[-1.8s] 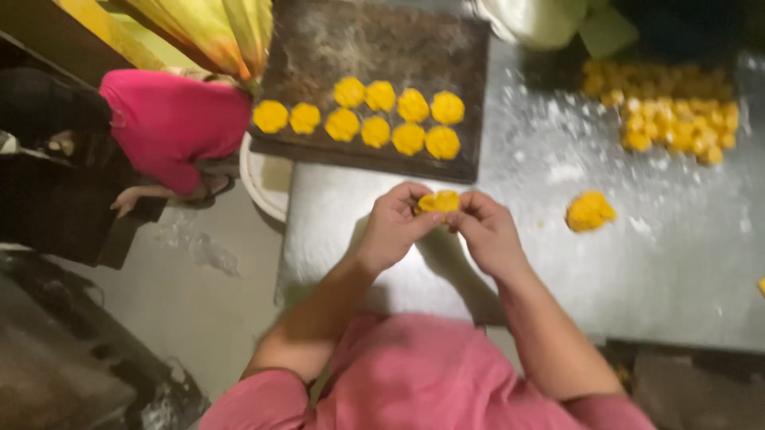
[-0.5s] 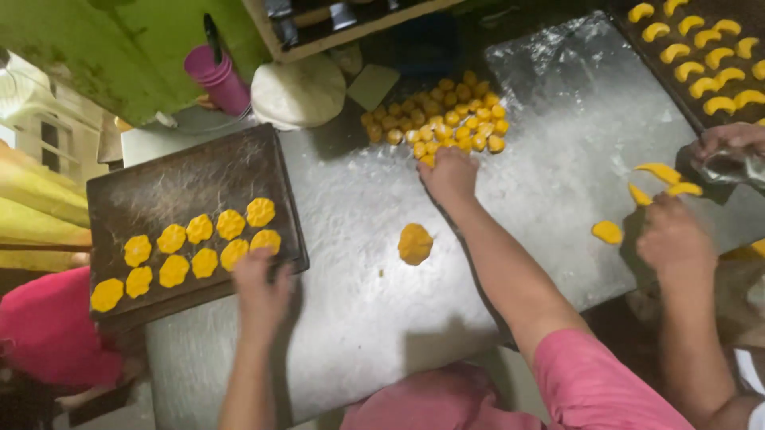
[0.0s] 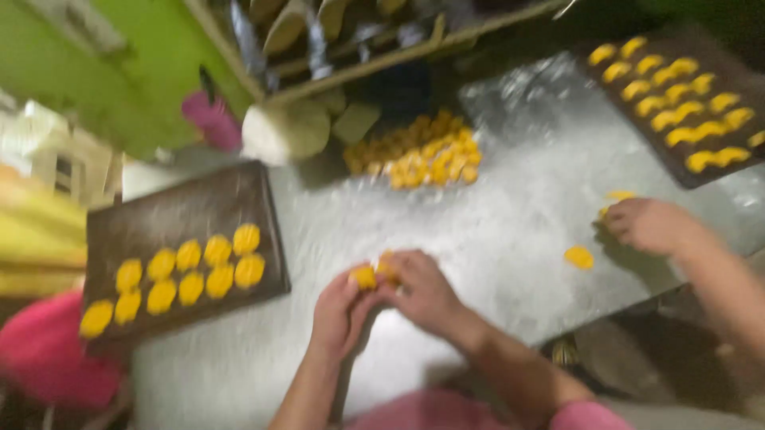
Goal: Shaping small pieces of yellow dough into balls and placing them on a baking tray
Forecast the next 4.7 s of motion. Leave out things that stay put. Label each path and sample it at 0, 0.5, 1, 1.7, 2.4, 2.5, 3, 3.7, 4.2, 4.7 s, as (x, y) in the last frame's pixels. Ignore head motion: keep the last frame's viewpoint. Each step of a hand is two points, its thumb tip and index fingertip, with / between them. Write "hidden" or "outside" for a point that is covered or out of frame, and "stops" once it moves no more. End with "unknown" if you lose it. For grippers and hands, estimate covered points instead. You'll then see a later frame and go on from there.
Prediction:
yellow dough piece: (365, 277) (331, 318) (325, 354) (346, 350) outside outside outside outside outside outside
left hand: (361, 277)/(369, 263) (361, 315)/(363, 295) (358, 345)/(364, 327) (340, 346)/(336, 326) (308, 398)/(329, 356) outside outside outside/(376, 400) (349, 420)/(330, 383) outside/(269, 420)
right hand: (376, 289)/(377, 264) (350, 332)/(348, 307) (347, 355)/(350, 342) (380, 305)/(366, 284) outside/(289, 387) outside/(269, 421) outside outside/(383, 368) outside/(353, 416) outside

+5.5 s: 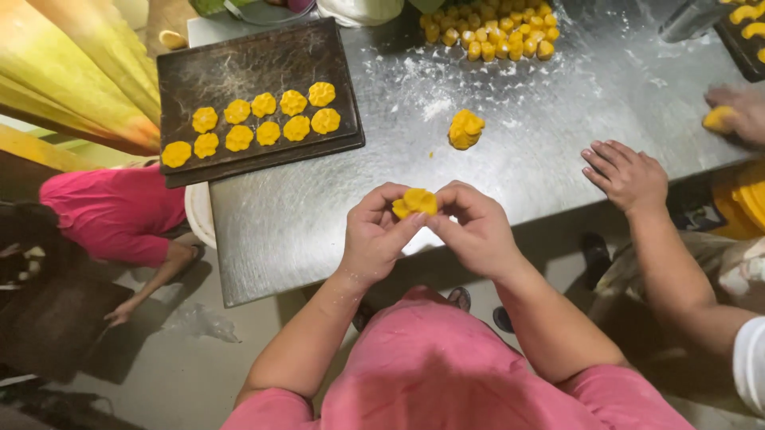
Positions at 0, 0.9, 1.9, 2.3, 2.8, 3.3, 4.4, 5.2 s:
yellow dough piece: (416, 203) (453, 182) (267, 152) (189, 126) (172, 123) stops
yellow dough piece: hidden hidden hidden hidden hidden hidden (490, 220) (468, 269)
left hand: (422, 217)/(414, 193) (465, 194)/(448, 169) (267, 160)/(250, 154) (185, 123)/(180, 111) (356, 106)/(349, 80) (480, 60)/(474, 46) (488, 217)/(490, 196) (467, 268)/(464, 223)
right hand: (429, 217)/(428, 209) (474, 184)/(467, 177) (286, 181)/(288, 160) (363, 199)/(366, 180) (497, 166)/(513, 147) (561, 173)/(561, 157) (488, 220)/(481, 208) (449, 272)/(450, 260)

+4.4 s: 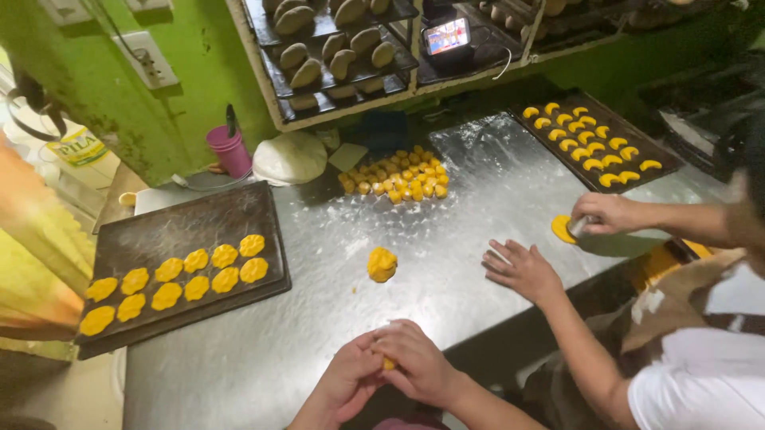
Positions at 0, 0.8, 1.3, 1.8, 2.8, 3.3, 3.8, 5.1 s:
yellow dough piece: (388, 362) (373, 421) (405, 342) (356, 312) (321, 306) (359, 302) (361, 292) (154, 304)
left hand: (388, 358)/(395, 332) (377, 416)/(377, 363) (402, 346)/(402, 320) (364, 324)/(364, 307) (330, 316)/(330, 298) (364, 311)/(359, 301) (368, 301)/(357, 286) (167, 311)/(168, 298)
right hand: (380, 366)/(373, 353) outside/(345, 416) (384, 341)/(387, 335) (367, 321)/(369, 312) (339, 311)/(334, 305) (373, 314)/(370, 305) (375, 299)/(375, 296) (165, 312)/(166, 307)

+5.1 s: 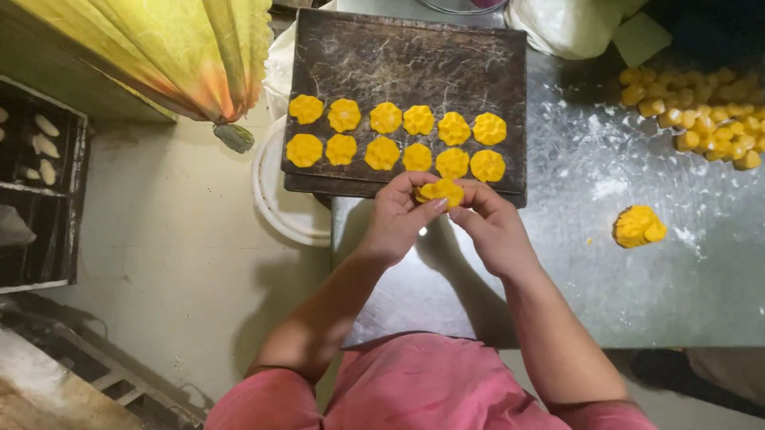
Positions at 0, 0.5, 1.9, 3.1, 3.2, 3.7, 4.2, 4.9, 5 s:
yellow dough piece: (441, 192) (324, 71) (315, 78) stops
yellow dough piece: hidden hidden (627, 99) (599, 250) (601, 256) (676, 295) outside (749, 421) (730, 402)
left hand: (443, 201)/(436, 181) (329, 79)/(320, 55) (633, 108)/(626, 89) (600, 243)/(590, 233) (609, 251)/(590, 236) (665, 253)/(629, 213) outside outside outside/(755, 336)
right hand: (452, 208)/(449, 200) (468, 219)/(480, 181) (726, 260)/(711, 239) (624, 238)/(638, 211) (650, 251)/(656, 221) outside outside outside/(758, 405) outside

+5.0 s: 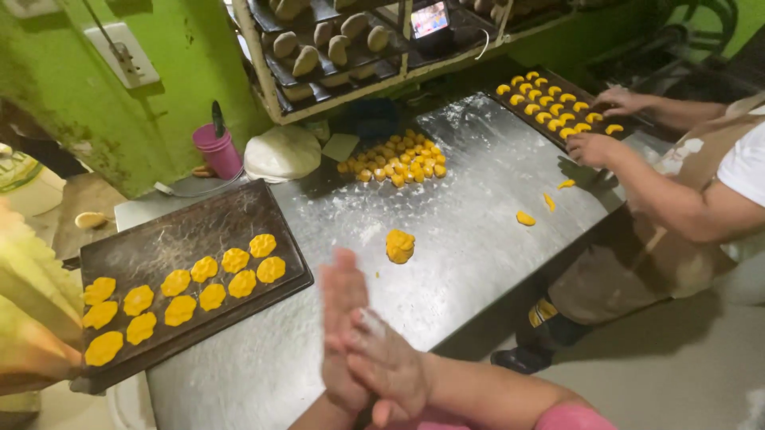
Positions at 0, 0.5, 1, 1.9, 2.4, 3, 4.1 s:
yellow dough piece: (366, 323) (381, 307) (446, 288) (437, 313) (377, 367) (367, 345) (395, 286)
left hand: (339, 338)/(331, 274) (389, 316)/(383, 296) (449, 297)/(443, 274) (444, 319)/(442, 303) (384, 375)/(379, 361) (379, 351)/(373, 336) (407, 290)/(397, 289)
right hand: (389, 411)/(357, 356) (415, 302)/(403, 280) (463, 291)/(454, 280) (448, 315)/(449, 311) (391, 371)/(391, 369) (390, 348)/(376, 331) (409, 289)/(408, 288)

